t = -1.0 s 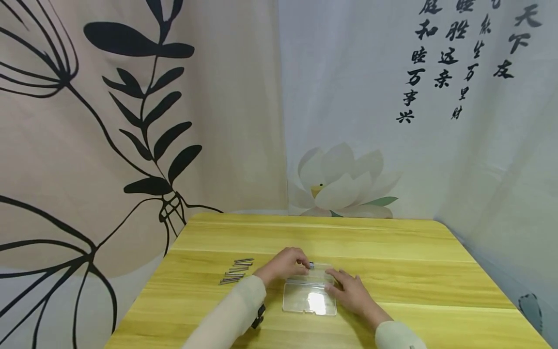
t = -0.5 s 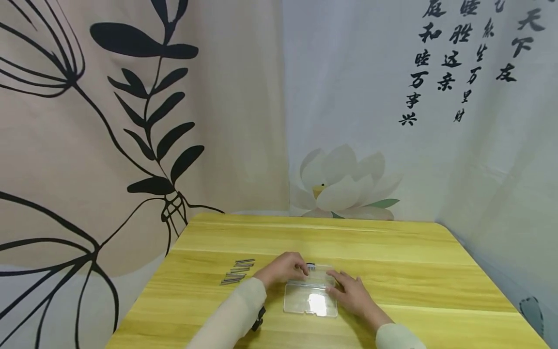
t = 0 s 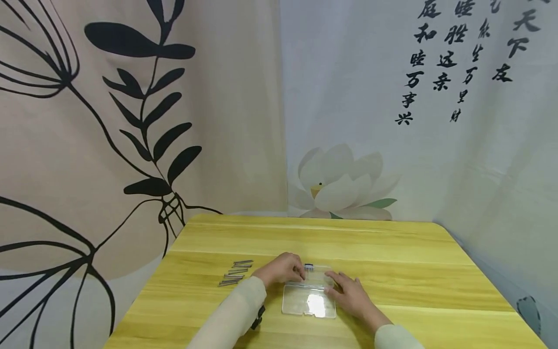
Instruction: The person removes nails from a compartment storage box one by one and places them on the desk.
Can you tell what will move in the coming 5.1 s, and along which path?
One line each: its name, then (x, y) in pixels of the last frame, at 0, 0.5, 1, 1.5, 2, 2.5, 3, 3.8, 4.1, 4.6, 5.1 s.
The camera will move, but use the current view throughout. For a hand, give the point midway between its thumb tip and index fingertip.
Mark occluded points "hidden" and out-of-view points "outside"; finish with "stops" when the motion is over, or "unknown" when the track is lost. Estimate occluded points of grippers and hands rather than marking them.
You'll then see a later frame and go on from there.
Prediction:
thin metal nail: hidden hidden hidden hidden hidden (301, 259) (279, 250) (251, 251) (247, 252) (245, 255) (245, 259)
left hand: (299, 281) (303, 281) (307, 281) (306, 282) (304, 278) (289, 260) (268, 250) (240, 251) (235, 252) (233, 256) (235, 257)

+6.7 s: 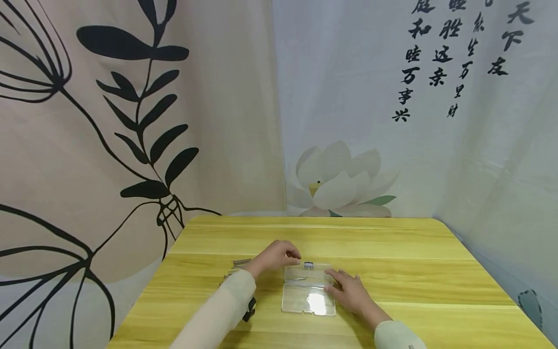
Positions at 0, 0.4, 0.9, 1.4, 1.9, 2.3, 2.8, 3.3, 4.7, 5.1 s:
thin metal nail: hidden hidden hidden hidden hidden hidden hidden hidden (263, 249) (250, 251)
left hand: (295, 261) (304, 269) (304, 277) (304, 279) (304, 280) (305, 280) (304, 280) (304, 278) (250, 250) (236, 252)

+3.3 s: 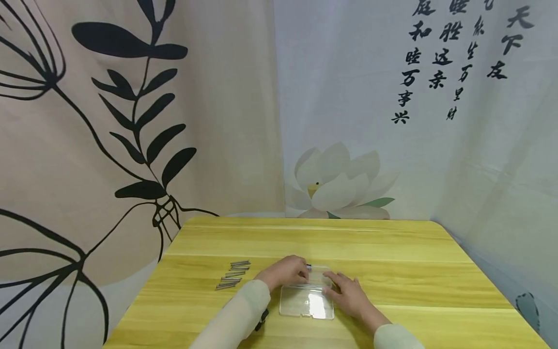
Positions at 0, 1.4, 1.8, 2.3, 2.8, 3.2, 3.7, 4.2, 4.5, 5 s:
thin metal nail: hidden (261, 251) (248, 253) (240, 256) stops
left hand: (302, 281) (248, 252) (233, 254) (226, 258) (227, 258) (230, 254) (253, 248) (277, 256) (285, 267) (291, 275)

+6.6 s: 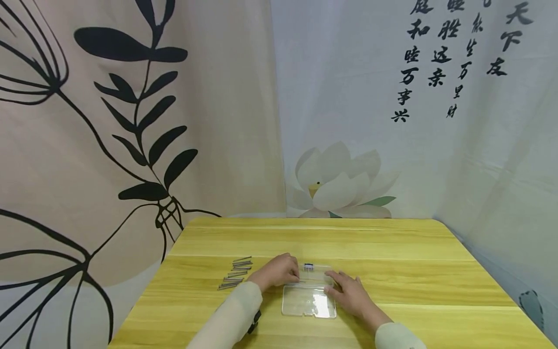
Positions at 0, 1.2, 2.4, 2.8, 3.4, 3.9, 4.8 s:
thin metal nail: (301, 281) (277, 257) (234, 285) (234, 287) (231, 288) (228, 291) hidden
left hand: (294, 280) (269, 258) (226, 286) (226, 288) (226, 285) (250, 271) (288, 278)

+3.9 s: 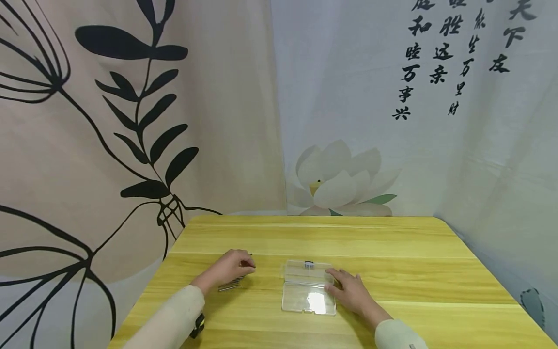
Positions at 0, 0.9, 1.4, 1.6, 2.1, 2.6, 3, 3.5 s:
thin metal nail: hidden hidden hidden hidden (301, 278) (295, 261) (263, 259) (238, 282)
left hand: (250, 269) (288, 275) (290, 278) (290, 278) (291, 277) (283, 262) (253, 263) (230, 284)

